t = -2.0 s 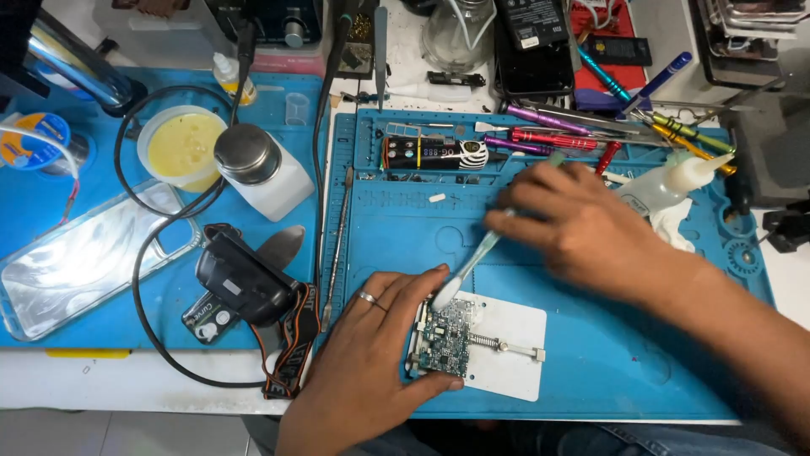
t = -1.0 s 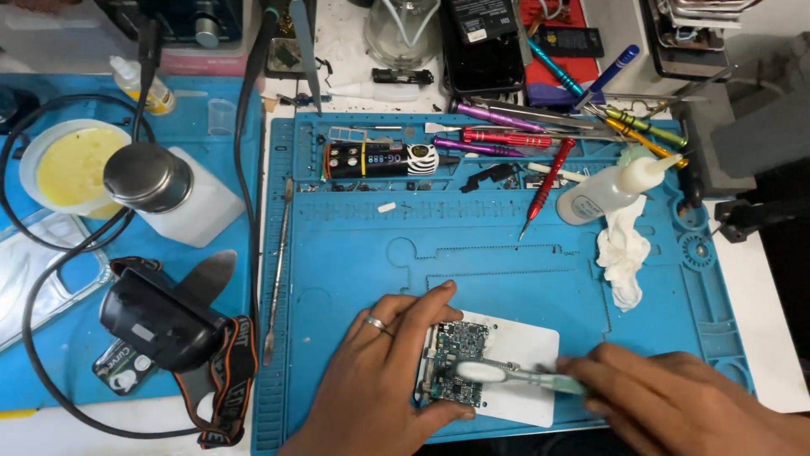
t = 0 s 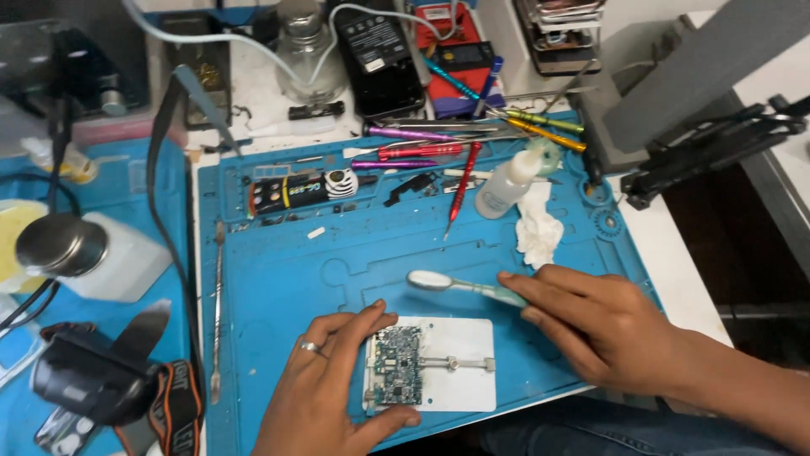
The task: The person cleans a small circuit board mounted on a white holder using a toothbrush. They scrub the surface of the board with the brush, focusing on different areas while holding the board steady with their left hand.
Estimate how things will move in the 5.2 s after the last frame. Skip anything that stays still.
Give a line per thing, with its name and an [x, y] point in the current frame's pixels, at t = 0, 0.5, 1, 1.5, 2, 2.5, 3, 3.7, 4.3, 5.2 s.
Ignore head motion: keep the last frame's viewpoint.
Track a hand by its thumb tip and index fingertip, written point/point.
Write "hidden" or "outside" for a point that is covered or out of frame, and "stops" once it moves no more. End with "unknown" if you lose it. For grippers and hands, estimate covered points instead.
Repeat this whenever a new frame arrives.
green and white toothbrush: [509, 296] [524, 302] [500, 330] [480, 333] [466, 364] [479, 380] [476, 389] [481, 380] [485, 325] [413, 261]
left hand: [420, 408]/[385, 296] [433, 404]/[420, 340] [425, 410]/[374, 326] [429, 414]/[379, 285] [430, 410]/[375, 281] [428, 415]/[376, 283] [425, 418]/[386, 290] [430, 413]/[385, 287] [430, 413]/[385, 288] [415, 412]/[377, 294]
right hand: [533, 315]/[504, 277] [551, 321]/[515, 279] [529, 348]/[490, 313] [517, 354]/[479, 312] [516, 380]/[465, 338] [520, 403]/[474, 352] [520, 414]/[472, 364] [516, 395]/[472, 353] [538, 320]/[487, 305] [417, 261]/[412, 257]

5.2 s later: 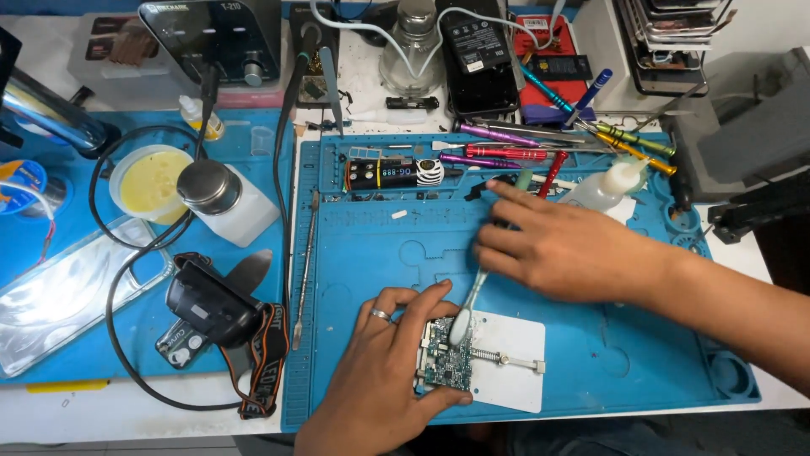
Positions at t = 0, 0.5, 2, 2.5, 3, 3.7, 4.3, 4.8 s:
green and white toothbrush: [489, 257] [491, 260] [494, 263] [490, 273] [474, 303] [472, 266] [460, 307] [463, 311]
right hand: [492, 257]/[488, 253] [494, 254]/[488, 251] [498, 262]/[486, 254] [498, 275]/[478, 269] [475, 299]/[461, 292] [479, 273]/[463, 261] [461, 307]/[452, 296] [458, 314]/[450, 299]

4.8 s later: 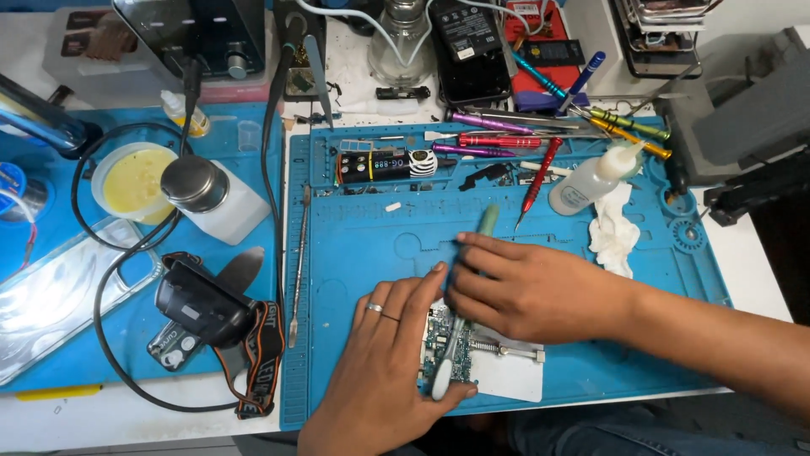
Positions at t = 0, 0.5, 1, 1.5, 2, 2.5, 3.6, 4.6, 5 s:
green and white toothbrush: [464, 301] [477, 291] [490, 272] [493, 256] [502, 245] [499, 243] [510, 191] [488, 250] [468, 285]
left hand: [479, 387]/[443, 268] [481, 390]/[449, 267] [483, 392]/[450, 271] [483, 389]/[450, 268] [479, 388]/[450, 270] [479, 390]/[453, 273] [479, 391]/[454, 277] [478, 388]/[430, 254] [477, 391]/[435, 260]
right hand: [460, 304]/[452, 290] [474, 290]/[465, 280] [488, 274]/[479, 261] [494, 254]/[484, 246] [501, 242]/[493, 236] [502, 242]/[490, 234] [514, 179]/[504, 178] [492, 238]/[489, 236] [463, 281]/[465, 276]

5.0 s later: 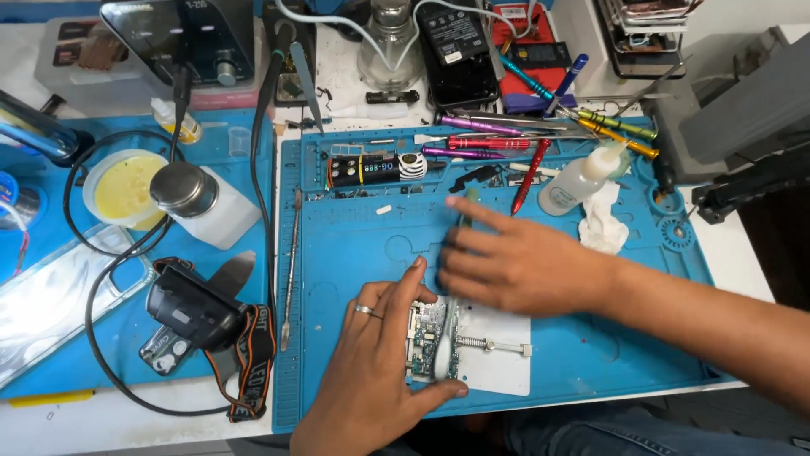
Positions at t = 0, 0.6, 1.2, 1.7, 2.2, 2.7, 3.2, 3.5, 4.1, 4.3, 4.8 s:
green and white toothbrush: [454, 286] [457, 254] [501, 282] [504, 344] [513, 329] [526, 294] [521, 289] [524, 315] [518, 347] [529, 312] [538, 291]
left hand: [468, 391]/[422, 262] [469, 388]/[423, 261] [469, 391]/[406, 255] [468, 389]/[406, 253] [468, 392]/[420, 257] stops
right hand: [449, 282]/[451, 277] [459, 248]/[449, 246] [537, 276]/[501, 265] [553, 350]/[508, 320] [573, 330]/[522, 299] [582, 300]/[535, 270] [579, 298]/[527, 270] [568, 328]/[528, 294] [568, 353]/[526, 316] [578, 328]/[537, 292] [584, 310]/[545, 273]

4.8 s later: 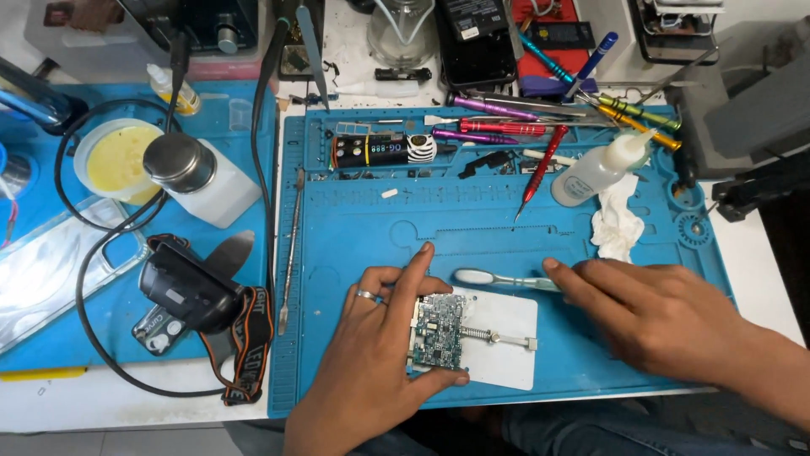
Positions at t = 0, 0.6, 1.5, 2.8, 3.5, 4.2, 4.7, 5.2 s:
green and white toothbrush: [544, 284] [525, 302] [591, 385] [482, 350] [477, 358] [482, 364] stops
circuit board on white holder: [473, 336] [470, 320] [457, 315] [464, 315] stops
left hand: [469, 381]/[430, 246] [468, 363]/[419, 244] [456, 362]/[411, 274] [462, 360]/[409, 272] [461, 364]/[411, 273] stops
right hand: [591, 304]/[552, 265] [567, 345]/[529, 282] outside/[610, 394] [510, 401]/[501, 351] [506, 410]/[496, 365] [509, 415]/[502, 368] [509, 414]/[502, 369] [512, 417]/[505, 377]

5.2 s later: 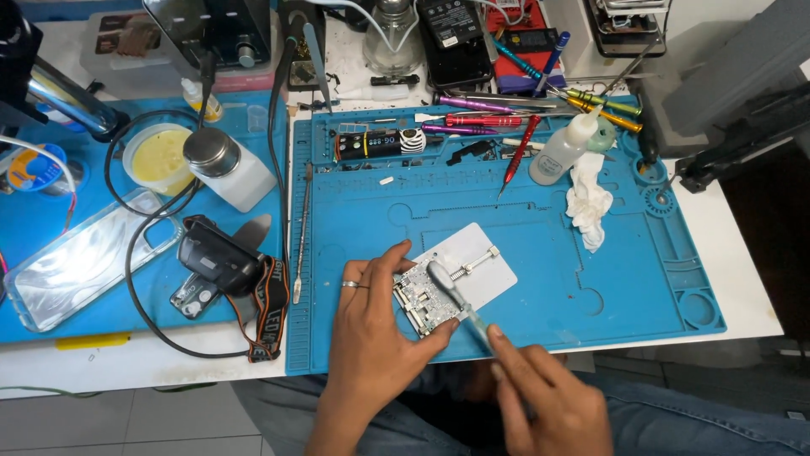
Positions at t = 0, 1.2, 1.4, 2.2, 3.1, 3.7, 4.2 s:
green and white toothbrush: [476, 324] [459, 316] [464, 316] [454, 350] [461, 379] [503, 348] [478, 357]
left hand: [454, 322]/[408, 244] [453, 323]/[408, 241] [454, 326]/[408, 242] [454, 344]/[418, 240] [469, 345]/[418, 242] [469, 343]/[418, 243] [475, 332]/[412, 251]
right hand: [500, 368]/[491, 329] [482, 367]/[474, 323] [486, 358]/[478, 318] [483, 393]/[470, 353] [491, 419]/[476, 383] [535, 388]/[519, 351] [513, 388]/[499, 363]

